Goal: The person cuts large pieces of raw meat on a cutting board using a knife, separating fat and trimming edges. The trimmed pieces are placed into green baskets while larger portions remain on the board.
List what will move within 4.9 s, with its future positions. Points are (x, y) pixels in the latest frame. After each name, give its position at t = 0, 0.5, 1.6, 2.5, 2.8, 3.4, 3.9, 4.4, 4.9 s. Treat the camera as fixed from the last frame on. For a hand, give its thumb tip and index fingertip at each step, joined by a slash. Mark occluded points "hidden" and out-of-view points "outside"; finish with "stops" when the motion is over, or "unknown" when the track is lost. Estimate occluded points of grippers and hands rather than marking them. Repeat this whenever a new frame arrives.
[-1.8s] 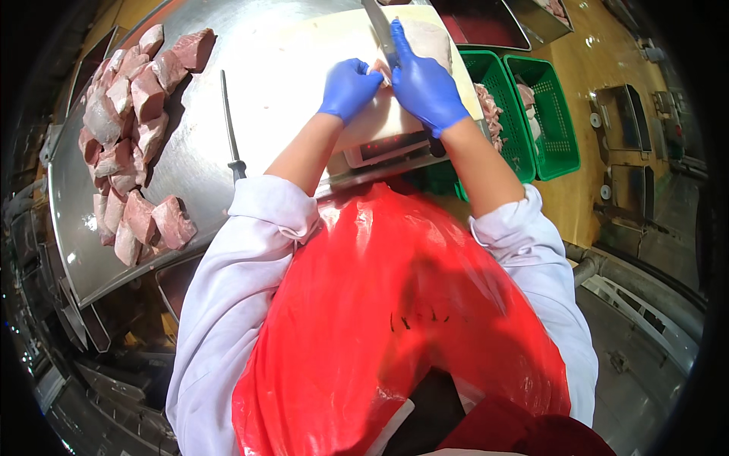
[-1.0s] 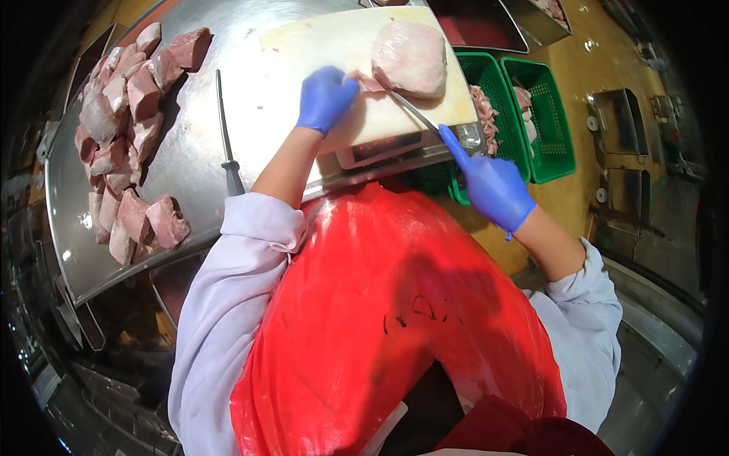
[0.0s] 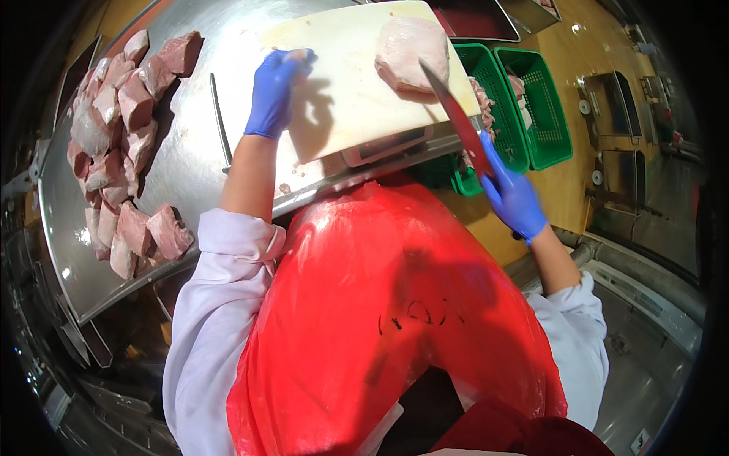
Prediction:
large kitchen knife: (467, 135) (386, 39) (376, 52) (502, 167) (525, 167) (403, 57) (446, 123) (411, 51) (441, 127)
thin pink meat trimming: hidden hidden hidden hidden hidden hidden hidden (377, 77) (350, 76)
left hand: (298, 56)/(304, 55) (305, 32)/(311, 46) (381, 62)/(369, 62) (473, 13)/(471, 19) (435, 62)/(412, 18) (320, 59)/(259, 40) (336, 54)/(312, 50) (368, 78)/(356, 84) (336, 73)/(326, 78)
right hand: (485, 174)/(482, 132) (389, 80)/(402, 33) (394, 112)/(397, 64) (493, 195)/(520, 163) (516, 185)/(537, 160) (423, 97)/(419, 51) (489, 164)/(465, 124) (432, 98)/(428, 55) (481, 174)/(458, 131)

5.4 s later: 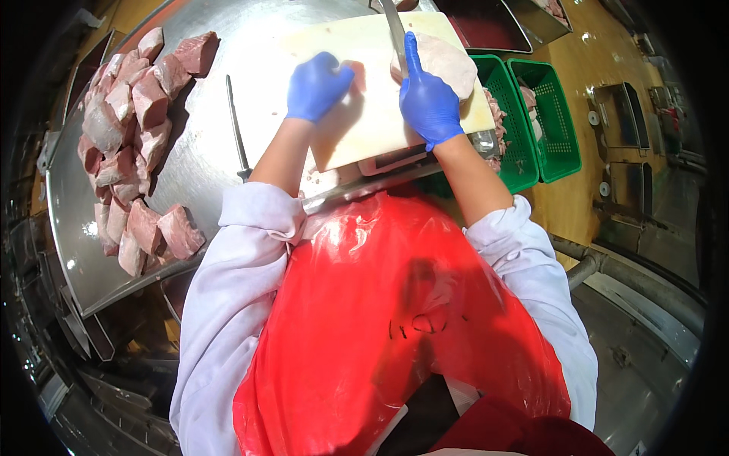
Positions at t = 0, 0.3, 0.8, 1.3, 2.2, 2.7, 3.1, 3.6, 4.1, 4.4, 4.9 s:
large kitchen knife: (400, 44) (419, 119) (422, 68) (446, 153) (538, 169) (435, 69) (425, 92) (496, 111) (444, 106) (488, 132) (389, 68)
large fat-covered meat block: (442, 66) (442, 66) (442, 66) (442, 66) (436, 78) (414, 57) stops
left hand: (345, 68)/(331, 68) (341, 57)/(325, 53) (392, 73)/(384, 73) (366, 76)/(356, 72) (428, 96)/(449, 59) (349, 51)/(298, 22) (312, 68)/(274, 51) (387, 83)/(369, 87) (369, 92)/(359, 94) (354, 97)/(347, 98) (361, 94)/(354, 94)
right hand: (410, 83)/(411, 41) (442, 170)/(434, 118) (437, 120)/(442, 72) (469, 208)/(466, 162) (527, 190)/(544, 168) (448, 94)/(442, 54) (468, 123)/(441, 92) (506, 143)/(505, 103) (489, 139)/(457, 105) (513, 157)/(497, 121) (426, 121)/(408, 75)

